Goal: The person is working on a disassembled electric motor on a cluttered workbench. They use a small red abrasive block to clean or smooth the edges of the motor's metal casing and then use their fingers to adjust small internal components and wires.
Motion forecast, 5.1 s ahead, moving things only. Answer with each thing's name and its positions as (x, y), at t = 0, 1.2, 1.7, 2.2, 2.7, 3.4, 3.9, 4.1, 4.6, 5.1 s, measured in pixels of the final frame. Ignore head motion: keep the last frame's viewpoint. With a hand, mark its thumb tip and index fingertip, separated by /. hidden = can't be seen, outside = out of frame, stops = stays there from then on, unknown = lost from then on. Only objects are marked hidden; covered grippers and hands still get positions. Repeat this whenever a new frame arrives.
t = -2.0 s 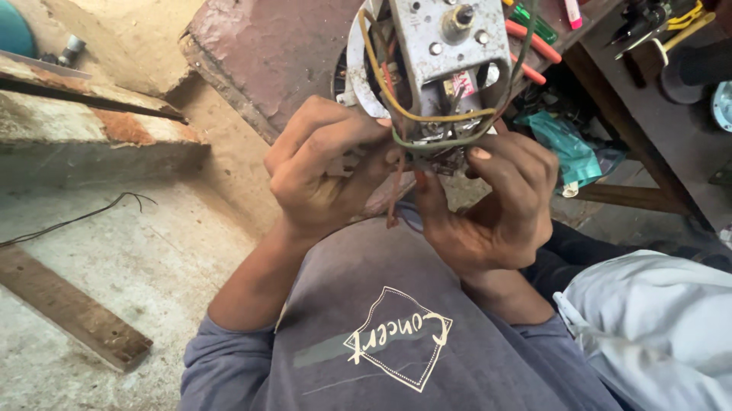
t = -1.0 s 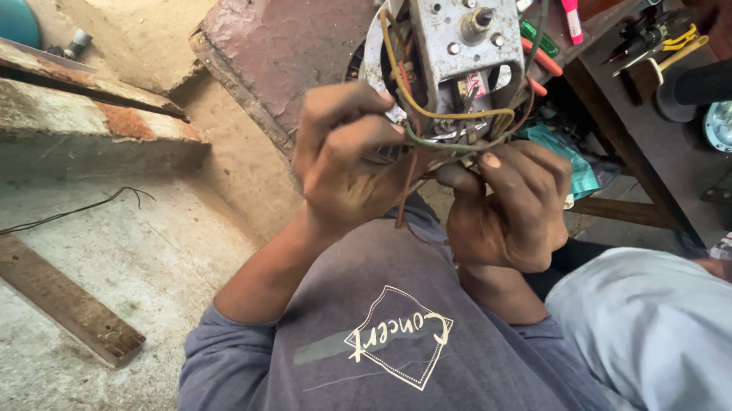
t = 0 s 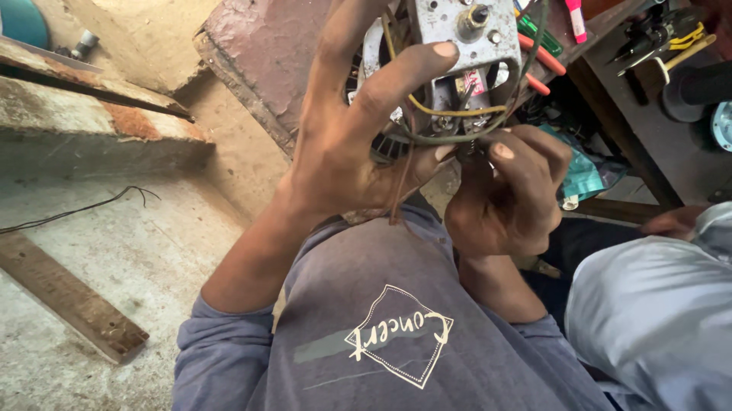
electric motor with metal casing and wires: (451, 71) (441, 72) (443, 75) (443, 77) (441, 76) (439, 73) (434, 73) (435, 72) (435, 74) (432, 78)
left hand: (448, 147)/(432, 55) (431, 147)/(413, 68) (433, 148)/(414, 68) (432, 141)/(416, 68) (453, 139)/(416, 60) (444, 130)/(410, 59) (436, 133)/(402, 66) (437, 138)/(399, 65) (436, 135)/(401, 63) (444, 137)/(398, 64)
right hand: (469, 135)/(491, 139) (451, 136)/(473, 135) (457, 140)/(476, 141) (452, 136)/(471, 144) (447, 138)/(476, 130) (448, 134)/(469, 127) (443, 135)/(464, 125) (441, 136)/(467, 120) (441, 132)/(479, 90) (438, 137)/(476, 95)

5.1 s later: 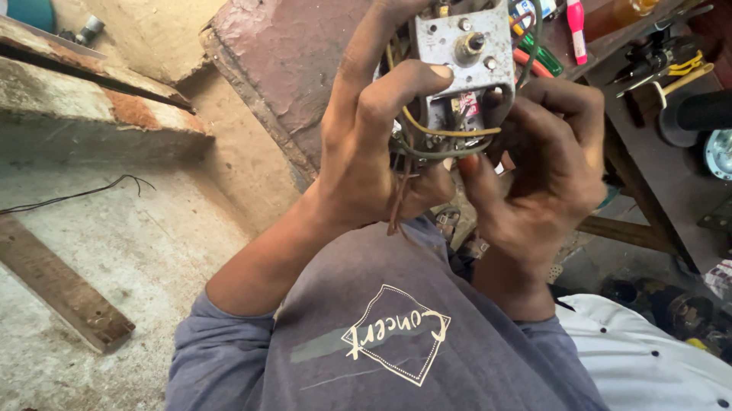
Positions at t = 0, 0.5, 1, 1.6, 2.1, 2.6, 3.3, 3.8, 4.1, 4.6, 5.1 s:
electric motor with metal casing and wires: (455, 87) (456, 88) (449, 86) (392, 102) (330, 144) (299, 169) (339, 148) (387, 119) stops
left hand: (468, 147)/(432, 71) (470, 145)/(438, 68) (430, 144)/(425, 67) (379, 172)/(314, 41) (408, 175)/(294, 115) (322, 176)/(265, 102) (296, 177)/(274, 103) (345, 199)/(343, 158) (376, 192)/(361, 147) (385, 206)/(334, 151) (380, 211)/(312, 155)
right hand: (460, 145)/(499, 107) (464, 143)/(507, 106) (457, 141)/(508, 99) (505, 193)/(532, 148) (443, 157)/(448, 141) (436, 202)/(427, 184) (439, 226)/(447, 197) (441, 186)/(450, 168) (422, 185)/(435, 169) (427, 188)/(439, 169) (428, 182)/(438, 159)

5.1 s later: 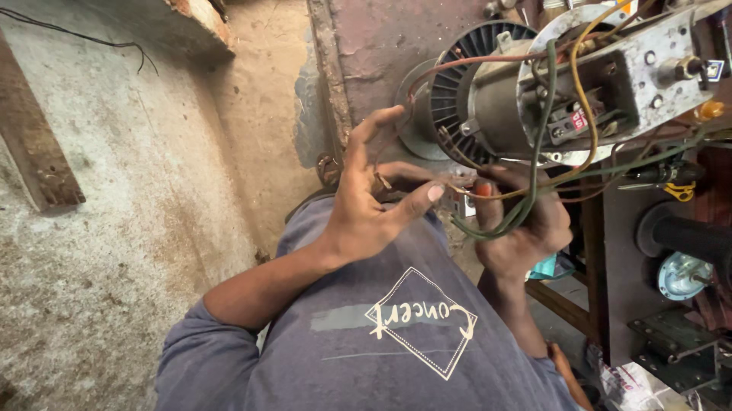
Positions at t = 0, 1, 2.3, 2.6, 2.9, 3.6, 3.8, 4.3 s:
electric motor with metal casing and wires: (578, 97) (578, 97) (578, 97) (578, 97) (515, 103) (438, 141) (348, 105) (335, 190)
left hand: (433, 189)/(392, 109) (389, 149)/(357, 90) (282, 33)/(293, 12) (362, 54)/(371, 41) (393, 128)/(430, 43) (367, 143)/(380, 58) (320, 160)/(318, 49) (361, 244)/(331, 127)
right hand: (481, 185)/(501, 169) (525, 211)/(572, 197) (548, 186)/(559, 173) (507, 165)/(513, 154) (481, 173)/(489, 159) (485, 162)/(521, 130) (516, 185)/(536, 171) (440, 215)/(441, 209)

